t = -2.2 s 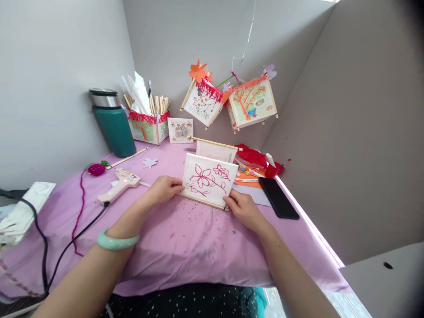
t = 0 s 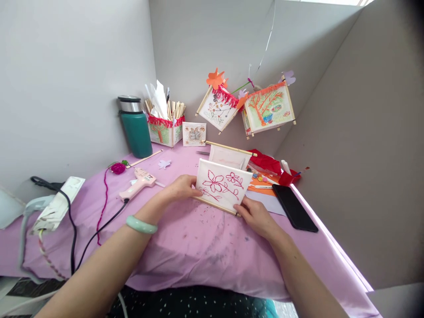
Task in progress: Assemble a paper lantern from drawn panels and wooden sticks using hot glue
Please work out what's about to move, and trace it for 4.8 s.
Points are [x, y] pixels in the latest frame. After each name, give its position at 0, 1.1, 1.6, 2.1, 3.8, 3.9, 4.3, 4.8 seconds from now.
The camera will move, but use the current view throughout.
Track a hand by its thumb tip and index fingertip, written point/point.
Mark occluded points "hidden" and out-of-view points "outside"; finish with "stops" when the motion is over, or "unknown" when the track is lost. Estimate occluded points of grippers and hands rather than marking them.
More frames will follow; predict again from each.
left hand: [200, 194]/[203, 191] [202, 199]/[206, 192] [202, 200]/[207, 190] [193, 199]/[198, 193] unknown
right hand: [236, 205]/[236, 209] [226, 207]/[223, 196] stops

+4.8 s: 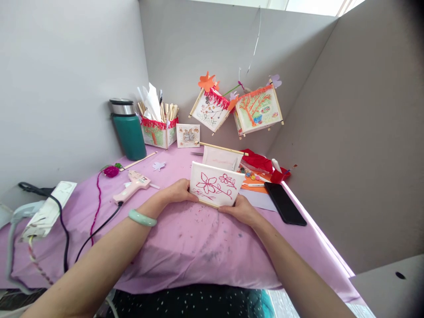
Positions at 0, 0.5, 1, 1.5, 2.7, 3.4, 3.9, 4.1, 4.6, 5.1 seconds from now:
right hand: [219, 209]/[217, 194] [220, 209]/[217, 195] [222, 210]/[218, 197] [222, 209]/[218, 195] [226, 210]/[223, 201] [224, 210]/[220, 199] [238, 188]/[238, 187] [238, 185]/[235, 188] [235, 187]/[233, 190] [234, 189]/[234, 192]

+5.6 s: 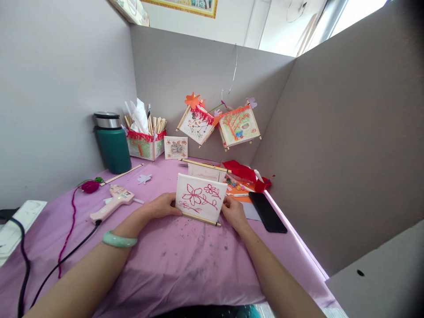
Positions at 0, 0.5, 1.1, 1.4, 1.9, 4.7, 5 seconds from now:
right hand: [219, 202]/[217, 203] [219, 198]/[218, 201] [219, 199]/[219, 200] [228, 198]/[223, 200] [213, 223]/[207, 212] unknown

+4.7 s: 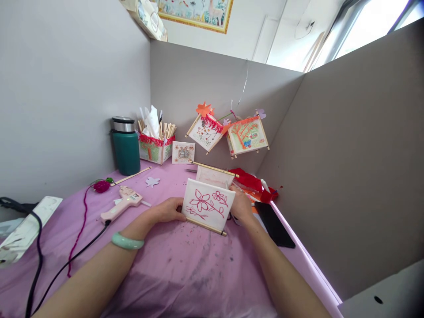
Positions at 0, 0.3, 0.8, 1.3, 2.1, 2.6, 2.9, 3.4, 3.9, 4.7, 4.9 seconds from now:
partly assembled lantern with red flower drawing: [209, 200] [210, 201] [208, 204] [212, 198] [205, 185] [204, 198] [203, 195] [202, 195] stops
left hand: [186, 221]/[193, 212] [187, 221]/[194, 212] [186, 220]/[196, 211] [189, 216]/[196, 204] [186, 170]/[186, 170] [187, 188]/[194, 187] [187, 188]/[184, 169] [183, 193]/[180, 191] [183, 197]/[177, 193] [176, 147]/[175, 148] [182, 151]/[179, 151]

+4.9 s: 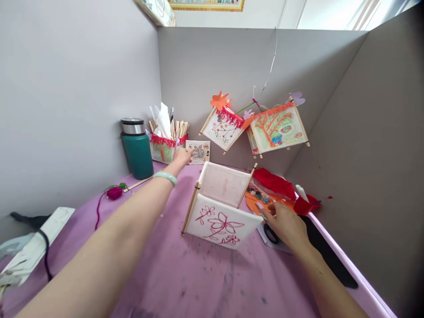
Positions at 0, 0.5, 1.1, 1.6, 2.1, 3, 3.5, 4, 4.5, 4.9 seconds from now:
partly assembled lantern with red flower drawing: [222, 207] [222, 207] [222, 207] [222, 207] [222, 207] [222, 207] [222, 209] [224, 214] [227, 211] [224, 216]
butterfly drawing panel: [198, 152] [200, 151] [156, 122] [308, 203] [317, 235] [243, 216] [242, 214] [245, 216] [296, 198] [280, 184]
left hand: [195, 151]/[193, 151] [196, 154]/[193, 154] [154, 129]/[153, 134] [317, 240]/[313, 260] [310, 248]/[299, 233] [232, 203]/[238, 204] [235, 205]/[240, 208] [237, 211]/[242, 215] [232, 213]/[238, 214] [215, 177]/[220, 172]
right hand: [263, 207]/[268, 210] [258, 207]/[257, 210] [274, 206]/[271, 207] [300, 204]/[287, 198] unknown

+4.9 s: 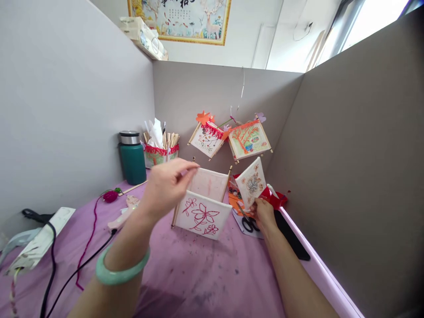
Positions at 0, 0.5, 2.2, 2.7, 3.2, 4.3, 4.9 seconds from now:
butterfly drawing panel: [252, 183] [252, 184] [238, 198] stops
wooden stick: [134, 188] [134, 188] [154, 162] [262, 204] [237, 210] [232, 208] [225, 208]
left hand: [193, 171]/[198, 169] [141, 180]/[136, 178] [152, 172]/[150, 173] [239, 222]/[239, 220] [182, 186]/[179, 175] [181, 188]/[181, 182] [181, 187]/[180, 182]
right hand: [253, 197]/[254, 200] [255, 201]/[256, 201] [250, 203]/[250, 205] [245, 209]/[238, 206] [232, 219]/[232, 225] [223, 227]/[229, 228] [224, 223]/[224, 223]

